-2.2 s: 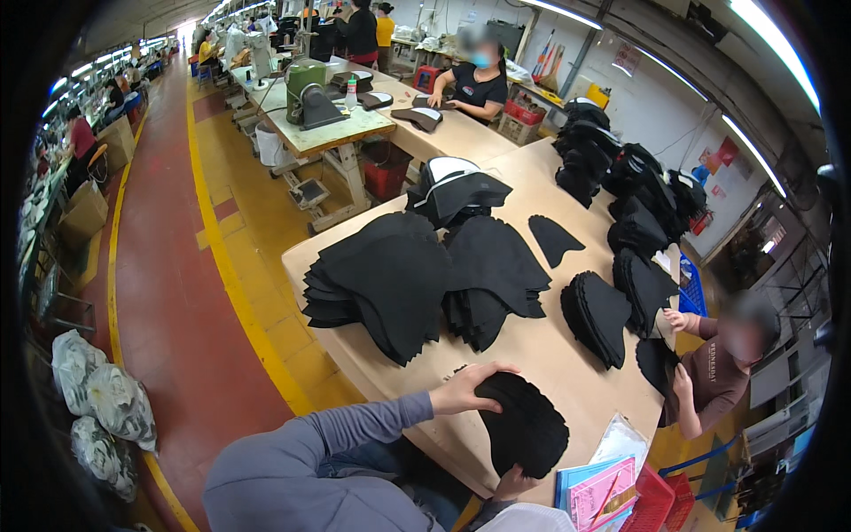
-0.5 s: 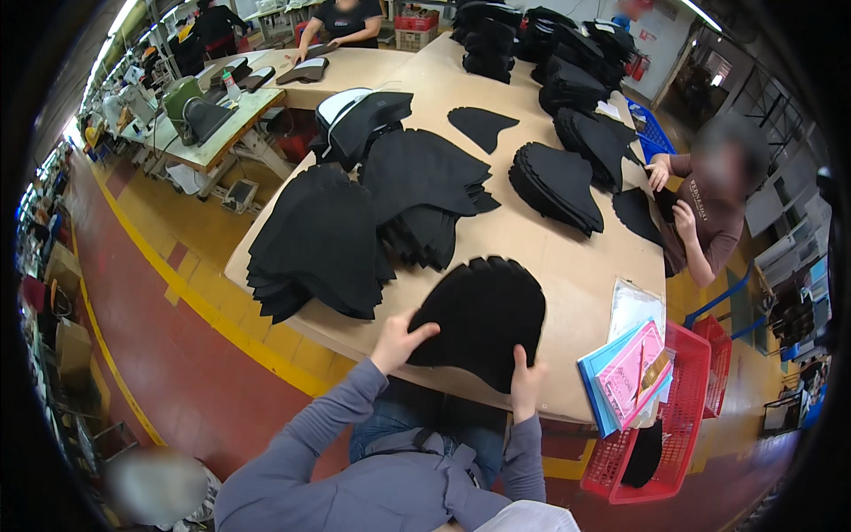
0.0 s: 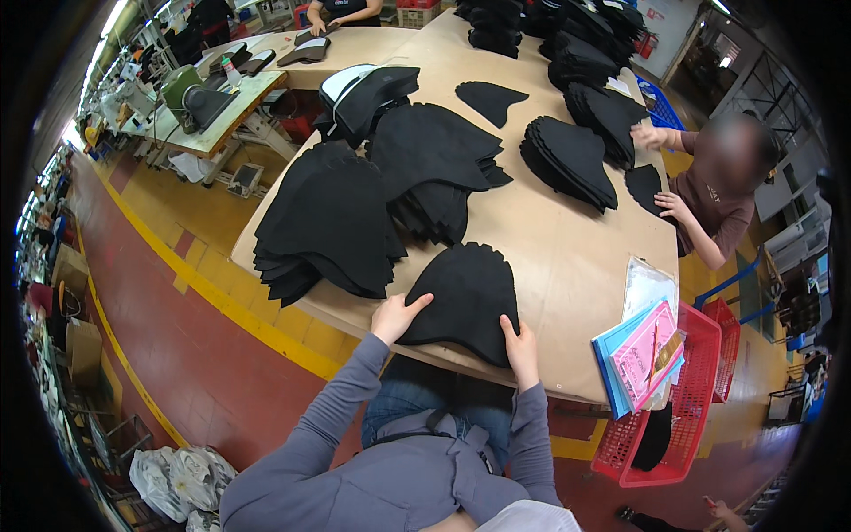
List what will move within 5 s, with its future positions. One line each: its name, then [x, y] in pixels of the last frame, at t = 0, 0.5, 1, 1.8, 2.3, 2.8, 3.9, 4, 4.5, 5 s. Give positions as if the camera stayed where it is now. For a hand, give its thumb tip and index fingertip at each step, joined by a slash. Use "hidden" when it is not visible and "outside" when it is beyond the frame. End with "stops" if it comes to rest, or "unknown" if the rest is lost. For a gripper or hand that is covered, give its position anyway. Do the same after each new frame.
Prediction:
stack of black scalloped fabric pieces: [463, 302] [464, 303] [459, 320] [464, 320] [482, 319] [486, 318] [504, 333] [503, 332] [507, 334] [510, 335]
left hand: [432, 297]/[405, 310] [397, 290]/[452, 317] [395, 323]/[453, 338] [413, 329]/[450, 356] [445, 353]/[470, 366] [461, 381]/[461, 349] [477, 398]/[461, 343] stops
right hand: [503, 317]/[506, 323] [502, 322]/[503, 318] [500, 334]/[501, 326] [505, 331]/[503, 325] [513, 323]/[514, 310] [523, 326]/[540, 309] [526, 345]/[531, 339] [526, 343]/[540, 332] [528, 342]/[541, 330] [525, 342]/[530, 334]

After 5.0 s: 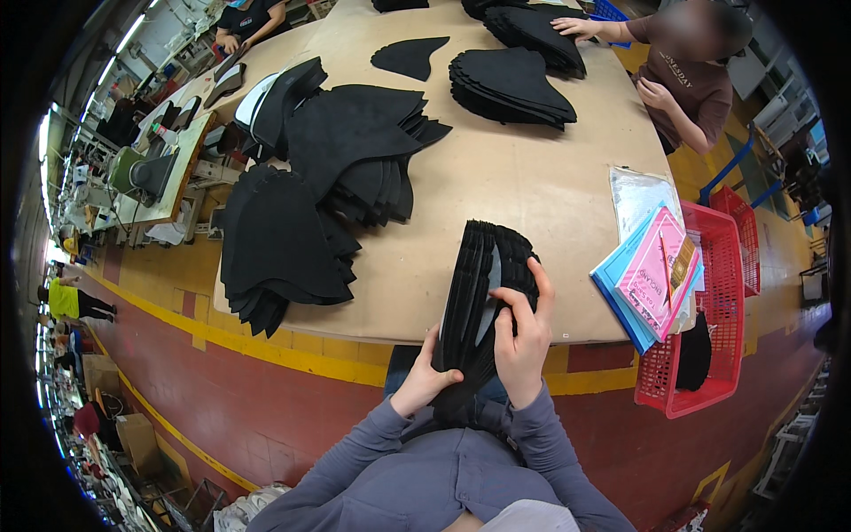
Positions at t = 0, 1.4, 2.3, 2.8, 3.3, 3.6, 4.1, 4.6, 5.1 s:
stack of black scalloped fabric pieces: [485, 299] [484, 299] [488, 295] [491, 297] [455, 305] [443, 308] [439, 307] [454, 315] [479, 307]
left hand: [467, 377]/[443, 321] [454, 373]/[444, 321] [457, 374]/[443, 322] [464, 377]/[446, 320] [474, 357]/[451, 306] [446, 330]/[447, 307] [418, 312]/[426, 307] [439, 302]/[432, 275] [458, 277]/[452, 254]
right hand: [499, 306]/[502, 296] [484, 308]/[493, 305] [477, 314]/[486, 310] [483, 320]/[490, 308] [486, 309]/[481, 282] [512, 273]/[532, 231] [502, 297]/[511, 259] [519, 279]/[526, 266] [545, 274]/[546, 266]

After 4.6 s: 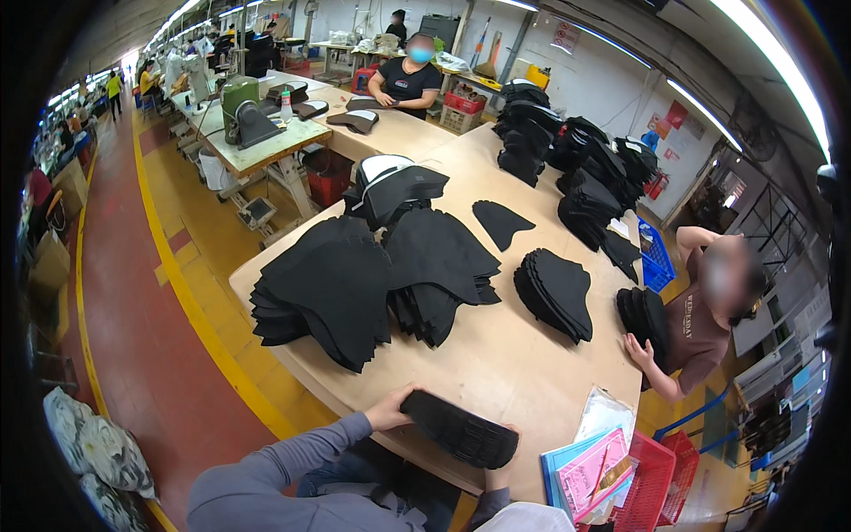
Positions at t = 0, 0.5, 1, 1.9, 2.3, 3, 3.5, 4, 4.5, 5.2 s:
stack of black scalloped fabric pieces: [459, 430] [473, 434] [479, 425] [525, 375] stops
bundle of black fabric panels: [439, 251] [439, 251] [439, 251] [443, 257] [451, 307] [428, 427] [416, 419] [415, 425] [445, 432] [485, 446]
small batch of black fabric panels: hidden hidden hidden hidden [443, 245] [445, 261] [447, 257] [433, 406] [456, 428] [497, 445]
left hand: [421, 418]/[430, 396] [445, 409]/[451, 390] [441, 402]/[451, 386] [421, 389]/[424, 388] [390, 350]/[418, 367] [392, 439]/[401, 432] [383, 434]/[388, 438] [379, 412]/[382, 415] [380, 447]/[385, 424] [436, 452]/[472, 403]
right hand: [488, 436]/[499, 429] [508, 442]/[512, 436] [508, 441]/[511, 433] [482, 290]/[495, 289] [485, 351]/[482, 352] [446, 299]/[455, 310] [453, 291]/[449, 291] [392, 479]/[393, 480] [460, 452]/[488, 418] [462, 474]/[521, 446]

